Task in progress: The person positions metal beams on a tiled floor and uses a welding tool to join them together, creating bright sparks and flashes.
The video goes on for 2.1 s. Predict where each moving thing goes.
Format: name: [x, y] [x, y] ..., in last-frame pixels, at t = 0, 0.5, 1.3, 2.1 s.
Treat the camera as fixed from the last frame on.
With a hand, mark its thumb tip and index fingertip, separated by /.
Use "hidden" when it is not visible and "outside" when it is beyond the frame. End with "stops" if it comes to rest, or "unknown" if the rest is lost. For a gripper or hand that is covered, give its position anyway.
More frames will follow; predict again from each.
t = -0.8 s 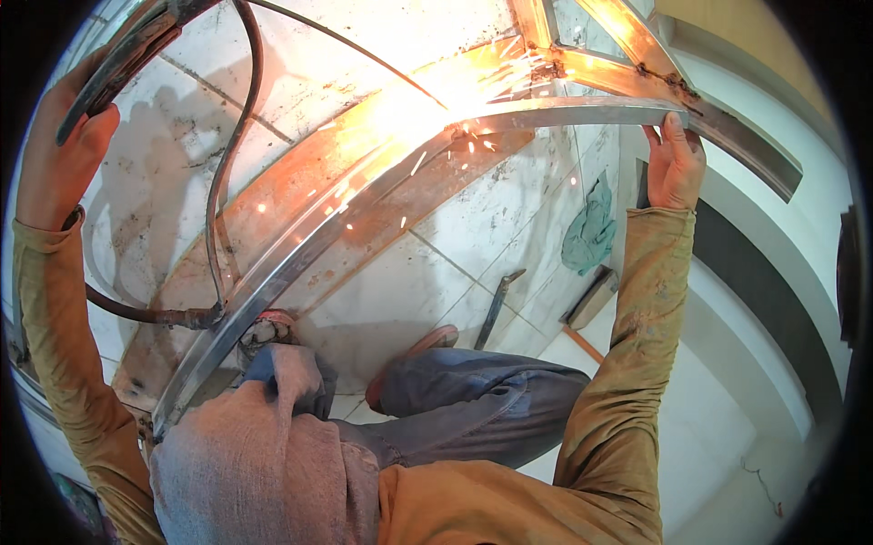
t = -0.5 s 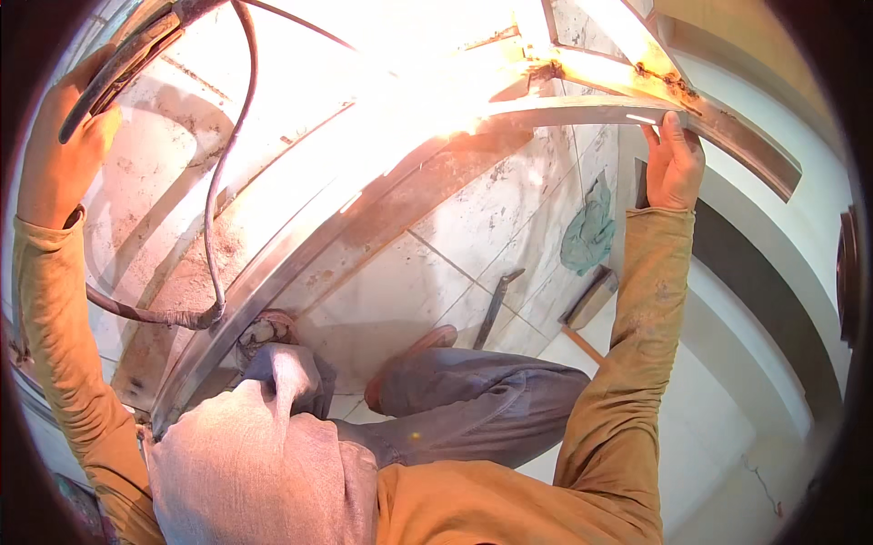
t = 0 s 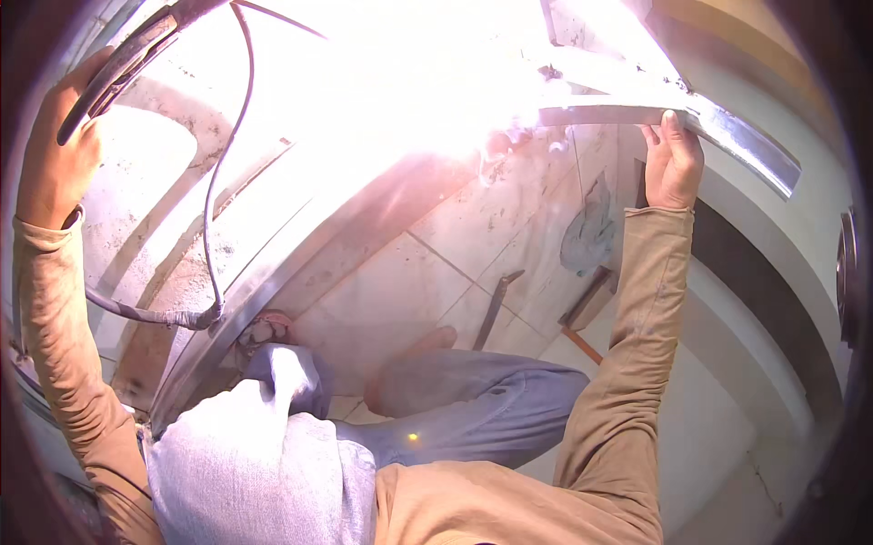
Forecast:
welding electrode holder with rod: [135, 53] [133, 52] [140, 47] [157, 33]
left hand: [94, 99]/[112, 54] [98, 105]/[104, 56] [96, 87]/[114, 40] [136, 75]/[142, 25]

